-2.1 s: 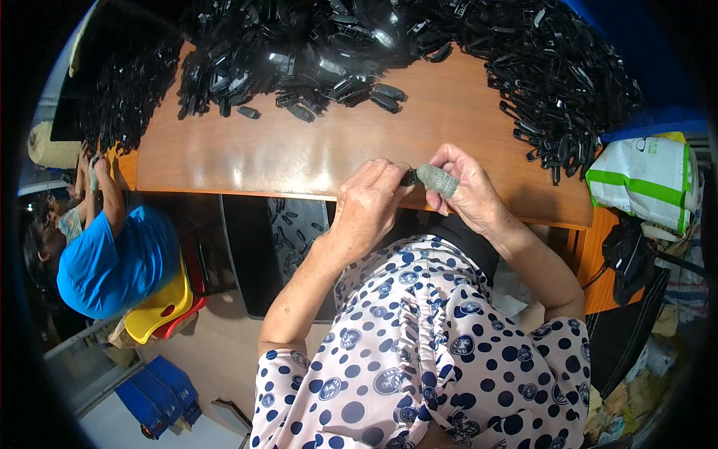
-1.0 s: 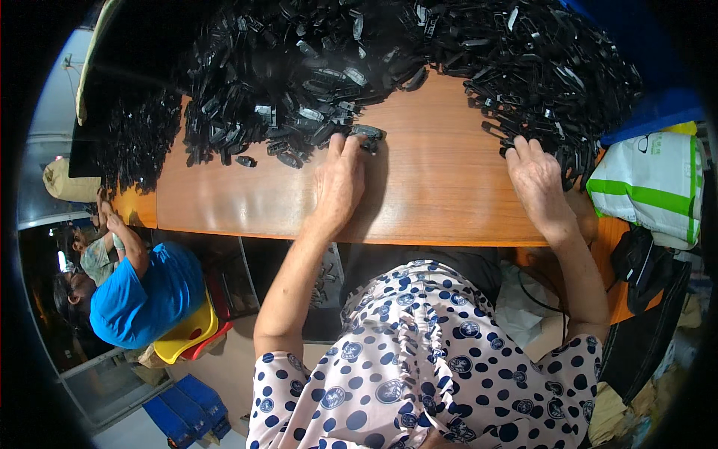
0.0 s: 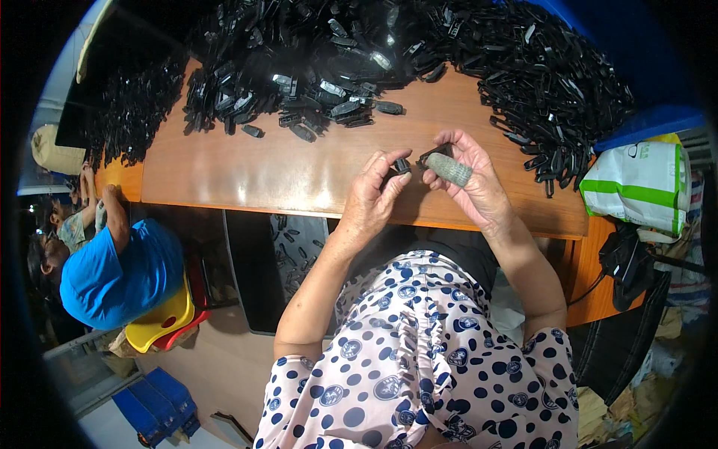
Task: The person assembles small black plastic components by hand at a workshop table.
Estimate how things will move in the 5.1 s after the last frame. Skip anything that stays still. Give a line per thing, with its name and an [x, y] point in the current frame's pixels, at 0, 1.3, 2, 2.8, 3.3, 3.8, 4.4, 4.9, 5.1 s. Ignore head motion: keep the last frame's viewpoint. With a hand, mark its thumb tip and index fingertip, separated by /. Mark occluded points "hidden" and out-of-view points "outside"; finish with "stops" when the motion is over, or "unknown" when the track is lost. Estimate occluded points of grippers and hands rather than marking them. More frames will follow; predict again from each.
black oval plastic clip body: [398, 167] [437, 180] hidden hidden hidden hidden hidden hidden hidden
black plastic loop lever: [433, 154] [451, 187] hidden hidden hidden hidden hidden hidden hidden
black oval plastic clip body: [389, 108] [389, 108] [402, 135] [417, 171] [418, 193] [362, 232] [284, 253] hidden hidden
black plastic loop lever: hidden hidden hidden [435, 168] [426, 193] [371, 229] hidden hidden hidden
black oval plastic clip body: [252, 131] [252, 131] [252, 131] [252, 131] [252, 131] [252, 131] [252, 131] [278, 137] [291, 140]
left hand: [407, 175]/[407, 152] [442, 186]/[445, 174] [371, 106]/[384, 97] [423, 179]/[421, 161] [417, 203]/[419, 185] [371, 242]/[365, 224] [294, 255]/[296, 248] [247, 156]/[255, 135] [246, 137]/[255, 124]
right hand: [441, 161]/[438, 140] [468, 186]/[431, 186] [525, 142]/[518, 134] [442, 168]/[435, 165] [434, 196]/[435, 195] [377, 236]/[361, 236] [294, 254]/[298, 266] [413, 186]/[410, 172] [485, 133]/[488, 120]

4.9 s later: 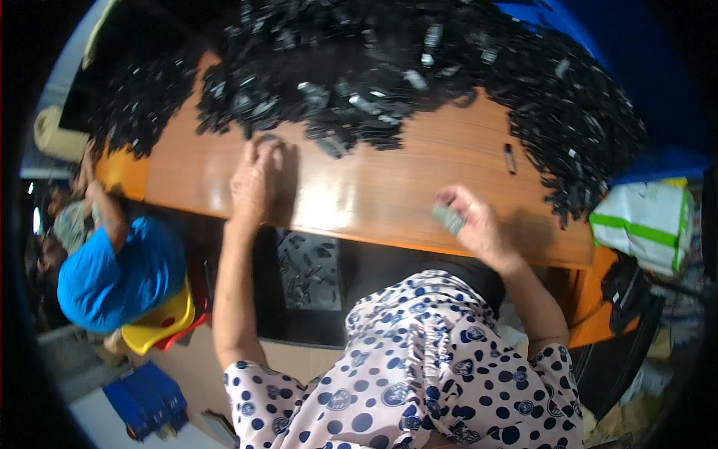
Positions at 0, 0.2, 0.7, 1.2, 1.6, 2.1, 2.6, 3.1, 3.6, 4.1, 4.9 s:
black oval plastic clip body: [306, 149] [320, 154] [361, 170] [441, 203] [444, 213] [445, 229] [446, 214] [437, 212] hidden hidden hidden
black plastic loop lever: [509, 158] [509, 154] [501, 161] [485, 189] [471, 217] [454, 229] [452, 219] hidden hidden hidden hidden
black oval plastic clip body: hidden hidden hidden hidden hidden hidden hidden hidden hidden [410, 168] [445, 206]
black plastic loop lever: hidden hidden hidden hidden hidden hidden hidden hidden hidden [456, 175] [462, 207]
left hand: [269, 164]/[279, 143] [267, 143]/[277, 130] [370, 175]/[371, 155] [447, 215]/[448, 195] [444, 223]/[446, 205] [444, 238]/[448, 222] [450, 226]/[449, 208] [440, 212]/[444, 207] [372, 142]/[363, 129] [408, 170]/[406, 148] [447, 215]/[450, 195]
right hand: [441, 214]/[438, 198] [512, 165]/[516, 152] [505, 177]/[498, 158] [507, 196]/[488, 170] [486, 224]/[475, 212] [462, 233]/[460, 224] [467, 220]/[432, 212] [452, 233]/[439, 223] [534, 161]/[535, 148] [467, 184]/[457, 170] [469, 213]/[459, 202]

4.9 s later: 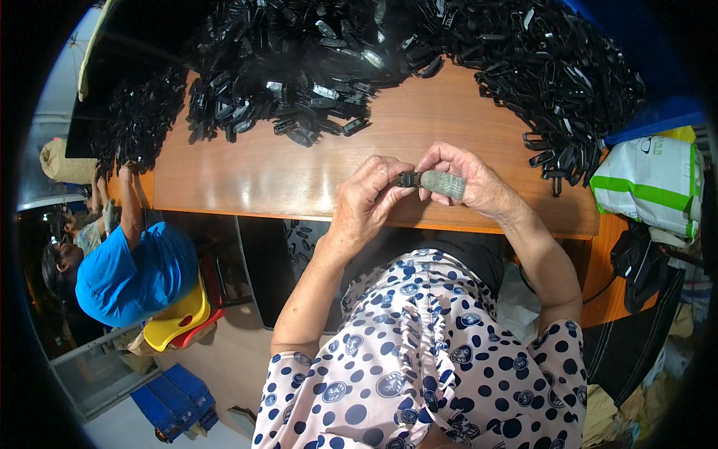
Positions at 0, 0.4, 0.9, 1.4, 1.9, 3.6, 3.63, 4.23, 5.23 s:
black oval plastic clip body: [405, 180] [411, 190] [424, 185] [418, 191] [373, 195] hidden hidden hidden hidden
black plastic loop lever: [421, 177] [419, 189] [431, 190] [423, 195] hidden hidden hidden hidden hidden
black oval plastic clip body: hidden hidden hidden hidden hidden [393, 185] [393, 186] [384, 215] [334, 265]
black plastic loop lever: hidden hidden hidden hidden hidden [412, 181] [412, 182] [404, 211] [347, 260]
left hand: [409, 188]/[408, 167] [415, 196]/[413, 177] [423, 194]/[430, 183] [417, 194]/[432, 189] [388, 184]/[386, 194] [398, 191]/[401, 174] [397, 193]/[400, 176] [391, 220]/[392, 205] [354, 274]/[358, 254]
right hand: [428, 183]/[418, 173] [427, 195]/[426, 187] [444, 188]/[404, 196] [427, 203]/[421, 231] [475, 206]/[477, 182] [428, 173]/[428, 167] [428, 175]/[427, 170] [419, 213]/[416, 200] [353, 264]/[354, 281]

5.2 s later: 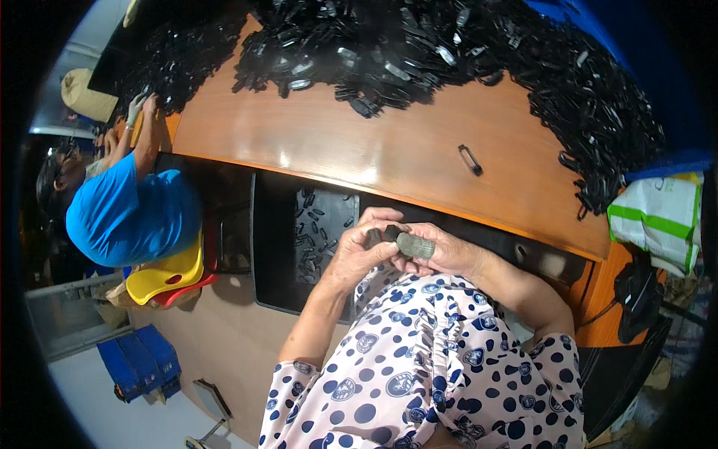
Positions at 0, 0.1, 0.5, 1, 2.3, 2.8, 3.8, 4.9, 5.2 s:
black plastic loop lever: [470, 159] [470, 159] [470, 159] [472, 151] [467, 209] hidden hidden hidden hidden
black oval plastic clip body: hidden hidden hidden [369, 122] [456, 209] [444, 179] hidden hidden hidden
black oval plastic clip body: hidden hidden hidden hidden hidden hidden hidden [429, 152] [460, 167]
left hand: [397, 248]/[402, 231] [392, 246]/[397, 232] [339, 171]/[328, 160] [376, 129]/[367, 130] [458, 219]/[461, 202] [452, 187]/[457, 177] [377, 112]/[359, 105] [439, 162]/[434, 146] [464, 176]/[461, 163]
right hand: [403, 236]/[393, 256] [393, 235]/[387, 252] [467, 181]/[478, 157] [471, 166]/[475, 160] [472, 212]/[471, 207] [456, 181]/[432, 196] [556, 150]/[553, 127] [491, 160]/[478, 140] [486, 179]/[473, 157]

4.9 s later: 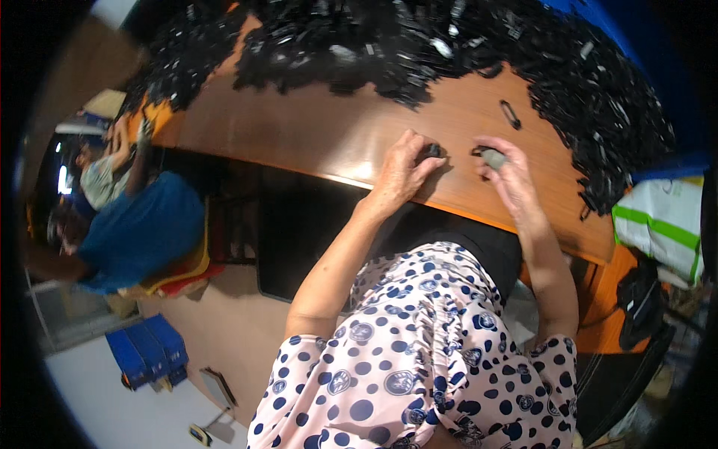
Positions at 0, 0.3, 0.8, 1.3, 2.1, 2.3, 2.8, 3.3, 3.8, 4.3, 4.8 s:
tan paper sack: hidden [269, 271] [269, 271] [269, 271] [269, 271] [269, 271] [269, 271] [328, 250] [306, 257] [291, 253] [289, 256]
black oval plastic clip body: [430, 152] [460, 167] [466, 168] [469, 172] [433, 201] [427, 201] [366, 204] hidden hidden hidden hidden
black plastic loop lever: [479, 152] [477, 163] [481, 168] [477, 172] hidden hidden hidden hidden hidden hidden hidden
left hand: [439, 162]/[435, 146] [464, 177]/[461, 163] [469, 177]/[470, 163] [471, 184]/[471, 167] [428, 218]/[422, 208] [418, 220]/[420, 209] [364, 207]/[376, 204] [275, 257]/[256, 250] [249, 282]/[245, 278] [234, 292]/[230, 286] [361, 236]/[352, 225]
right hand: [493, 161]/[480, 139] [487, 180]/[474, 158] [490, 175]/[483, 163] [483, 174]/[483, 171] [442, 192]/[434, 194] [430, 192]/[414, 204] [368, 215]/[367, 214] [387, 236]/[377, 218] [366, 228]/[369, 216] [342, 230]/[349, 206] [353, 223]/[353, 210]

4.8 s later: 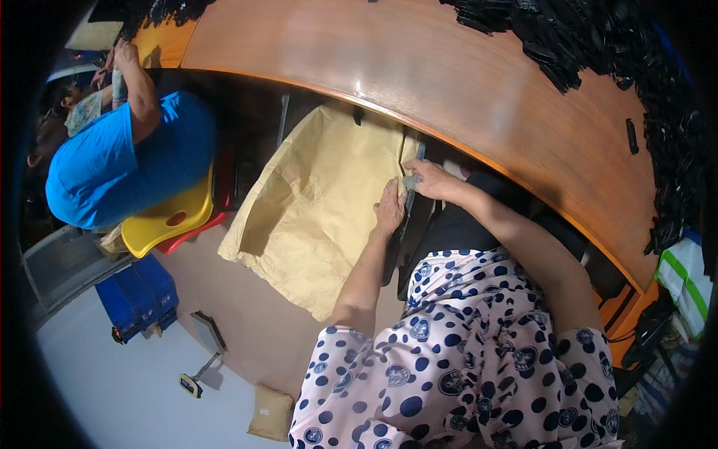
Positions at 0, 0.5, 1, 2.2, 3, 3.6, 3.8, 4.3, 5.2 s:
tan paper sack: [320, 208] [324, 205] [339, 199] stops
black plastic loop lever: [632, 136] [632, 136] [625, 137] [631, 217] [604, 218] [622, 219] [613, 206] hidden hidden
black oval plastic clip body: hidden hidden hidden [598, 194] [598, 212] [617, 211] [612, 196] hidden hidden
black oval plastic clip body: hidden hidden hidden [583, 98] [583, 98] [583, 98] [583, 98] [586, 97] [575, 142]
left hand: [406, 194]/[396, 179] [392, 195]/[391, 189] [510, 128]/[521, 115] [597, 204]/[602, 189] [587, 212]/[601, 201] [613, 222]/[615, 209] [617, 211]/[612, 198] [574, 117]/[572, 109] [570, 151]/[570, 137]
right hand: [410, 182]/[409, 165] [507, 239]/[505, 215] [622, 145]/[633, 141] [625, 226]/[631, 205] [614, 222]/[611, 213] [632, 237]/[599, 209] [618, 217]/[591, 201] [637, 258]/[651, 253] [628, 199]/[628, 178]

